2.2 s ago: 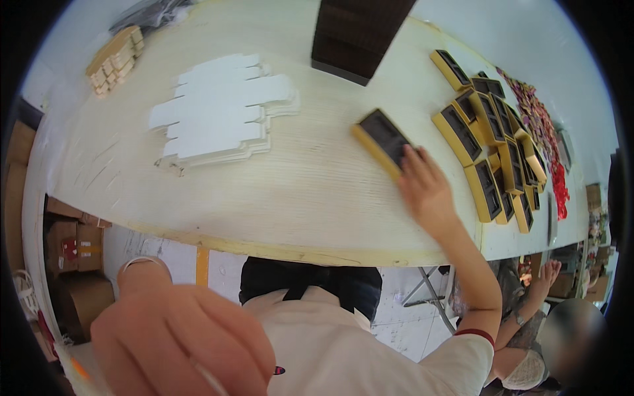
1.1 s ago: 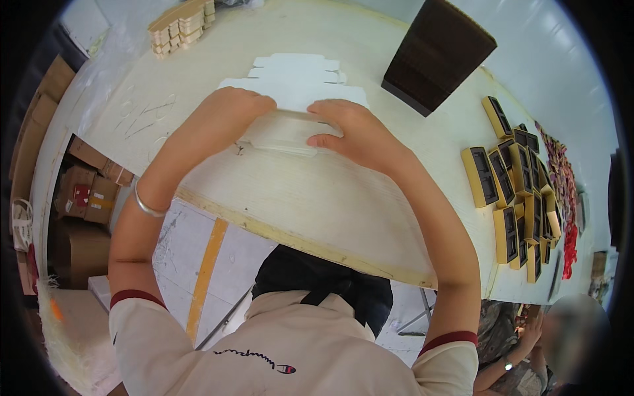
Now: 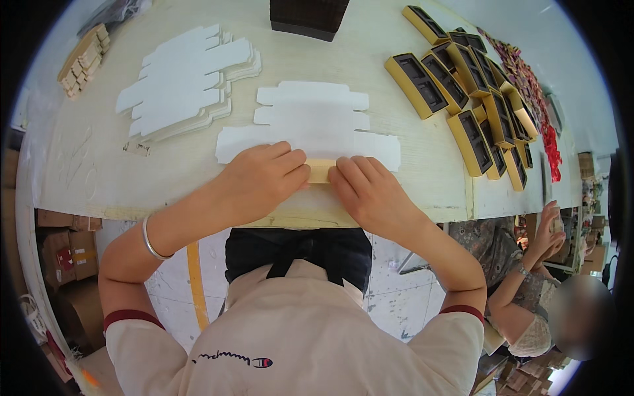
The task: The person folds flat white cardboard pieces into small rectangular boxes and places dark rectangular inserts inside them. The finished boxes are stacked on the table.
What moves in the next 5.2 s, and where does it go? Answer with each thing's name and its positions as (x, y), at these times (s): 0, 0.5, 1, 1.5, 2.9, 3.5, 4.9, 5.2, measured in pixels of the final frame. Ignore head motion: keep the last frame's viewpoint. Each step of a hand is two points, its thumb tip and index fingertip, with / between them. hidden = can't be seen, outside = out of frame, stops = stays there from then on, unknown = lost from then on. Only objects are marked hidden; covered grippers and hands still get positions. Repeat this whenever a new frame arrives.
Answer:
white and gold cardboard box blank: (310, 137) (336, 136) (314, 192) (311, 190) (320, 159) (315, 171) (330, 158) (309, 175)
left hand: (295, 188)/(298, 175) (308, 164)/(316, 129) (294, 155)/(316, 141) (296, 172)/(296, 172) (320, 204)/(315, 187) (316, 223)/(311, 208) (295, 188)/(303, 164) (280, 207)/(293, 186)
right hand: (347, 193)/(342, 178) (326, 162)/(319, 129) (346, 243)/(339, 225) (333, 229)/(332, 214) (328, 202)/(333, 190) (328, 231)/(321, 213) (351, 194)/(357, 189) (359, 206)/(336, 180)

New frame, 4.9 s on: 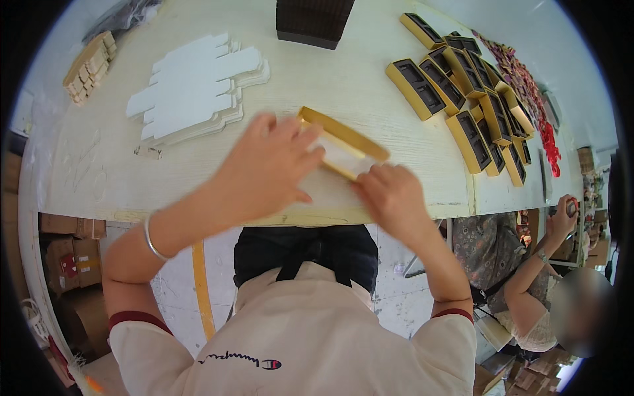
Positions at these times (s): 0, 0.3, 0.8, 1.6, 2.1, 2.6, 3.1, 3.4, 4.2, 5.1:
white and gold cardboard box blank: (339, 156) (322, 172) (319, 170) (321, 166) (328, 163) (326, 159) (337, 154) (327, 139) (321, 144) (331, 167)
dark plastic insert tray: hidden hidden hidden hidden hidden hidden hidden outside (393, 52) (340, 149)
left hand: (304, 189)/(312, 166) (290, 208)/(302, 187) (313, 222)/(309, 205) (317, 204)/(312, 202) (321, 196)/(329, 176) (320, 205)/(314, 200) (324, 211)/(305, 185) (299, 174)/(303, 151) (292, 163)/(307, 107) (290, 165)/(319, 119)
right hand: (357, 194)/(363, 189) (366, 205)/(344, 179) (337, 201)/(345, 196) (348, 222)/(331, 194) (335, 205)/(349, 174) (338, 207)/(335, 199) (333, 207)/(322, 188) outside (455, 39)/(435, 37) (379, 184)/(372, 135)

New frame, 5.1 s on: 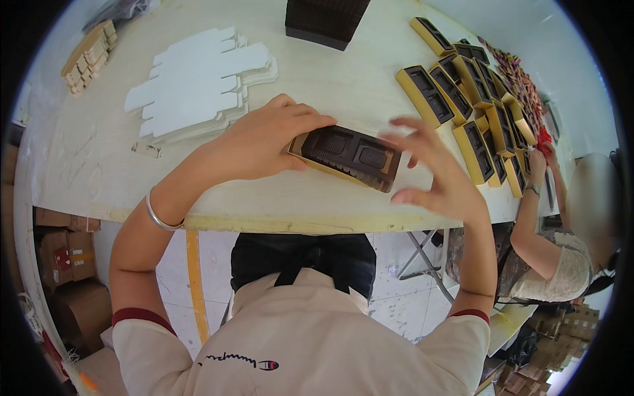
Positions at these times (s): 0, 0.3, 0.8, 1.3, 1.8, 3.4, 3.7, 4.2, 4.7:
white and gold cardboard box blank: (339, 172) (326, 177) (316, 179) (313, 169) (321, 150) (402, 104) stops
dark plastic insert tray: (350, 154) (340, 164) (328, 166) (322, 161) (330, 143) (408, 99) stops
white and gold cardboard box blank: (194, 83) (194, 83) (194, 83) (194, 83) (194, 83) (194, 69) (291, 122) (330, 168) (327, 170)
left hand: (297, 167)/(329, 122) (310, 193)/(347, 134) (313, 214)/(342, 138) (310, 188)/(337, 133) (291, 275)/(306, 246) (179, 117)/(181, 102) (267, 201)/(271, 191) (320, 210)/(318, 197) (308, 211)/(309, 201)
right hand: (390, 194)/(386, 144) (350, 210)/(340, 176) (368, 198)/(351, 184) (325, 218)/(340, 170) (337, 186)/(347, 162) (227, 104)/(227, 97) (341, 189)/(339, 178) (351, 216)/(357, 201) (344, 209)/(348, 201)

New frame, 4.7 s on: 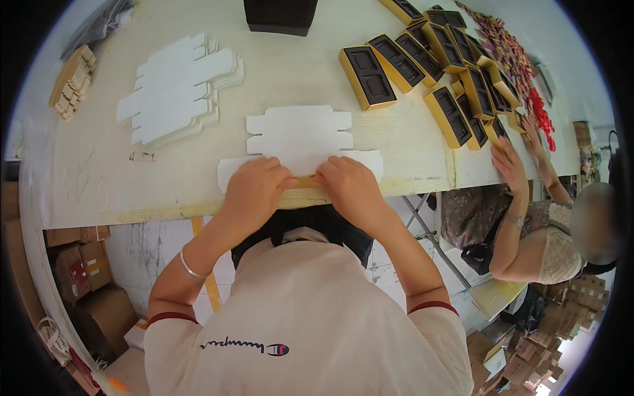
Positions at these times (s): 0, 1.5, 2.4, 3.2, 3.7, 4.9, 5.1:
white and gold cardboard box blank: (300, 150) (293, 171) (298, 144) (302, 171) (300, 160) (290, 142) (285, 137)
left hand: (287, 189)/(287, 180) (284, 194)/(286, 159) (281, 172)/(280, 155) (270, 227)/(286, 189) (296, 199)/(294, 186) (293, 179)/(290, 154) (298, 177)/(295, 151)
right hand: (320, 183)/(323, 176) (298, 210)/(293, 187) (291, 170)/(288, 156) (303, 216)/(303, 192) (300, 195)/(310, 191) (309, 181)/(309, 161) (307, 183)/(307, 163)

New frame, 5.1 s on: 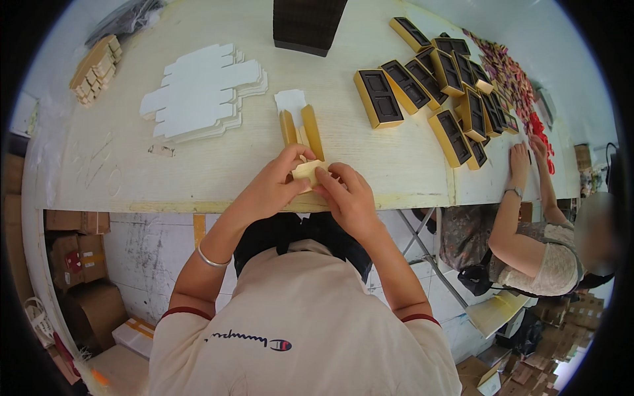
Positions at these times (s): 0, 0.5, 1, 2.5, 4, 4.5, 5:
white and gold cardboard box blank: (301, 147) (312, 145) (314, 142) (304, 154) (308, 160) (305, 157) (328, 175)
dark plastic insert tray: hidden hidden outside hidden outside outside (347, 164)
left hand: (310, 185)/(308, 161) (301, 189)/(300, 183) (277, 167)/(287, 152) (306, 188)/(303, 182) (292, 183)/(292, 152) (289, 180)/(288, 134) (304, 183)/(315, 137)
right hand: (317, 192)/(319, 172) (312, 194)/(315, 188) (340, 166)/(339, 158) (323, 205)/(316, 188) outside outside (361, 143)/(364, 152)

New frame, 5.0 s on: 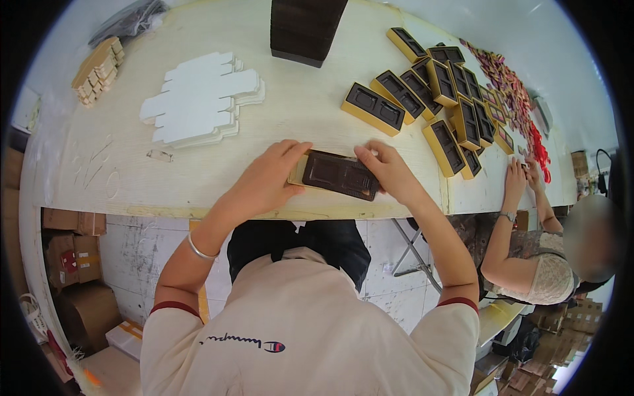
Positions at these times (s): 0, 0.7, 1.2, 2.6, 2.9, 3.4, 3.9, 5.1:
white and gold cardboard box blank: (322, 184) (302, 187) (308, 186) (391, 122) stops
dark plastic insert tray: (341, 174) (309, 179) (310, 177) (395, 115) stops
white and gold cardboard box blank: (198, 98) (198, 98) (198, 98) (309, 169) (304, 169) (304, 172) (317, 202) (318, 186)
left hand: (299, 192)/(310, 147) (289, 198)/(301, 142) (304, 201)/(301, 155) (312, 201)/(314, 190) (301, 221)/(306, 199) (300, 193)/(298, 185) (295, 171)/(293, 165) (302, 184)/(304, 170)
right hand: (355, 153)/(359, 162) (330, 206)/(327, 186) (321, 203)/(315, 181) (335, 211)/(333, 196) (325, 222)/(327, 201) (326, 201)/(323, 173) (338, 240)/(337, 215) (331, 197)/(331, 196)

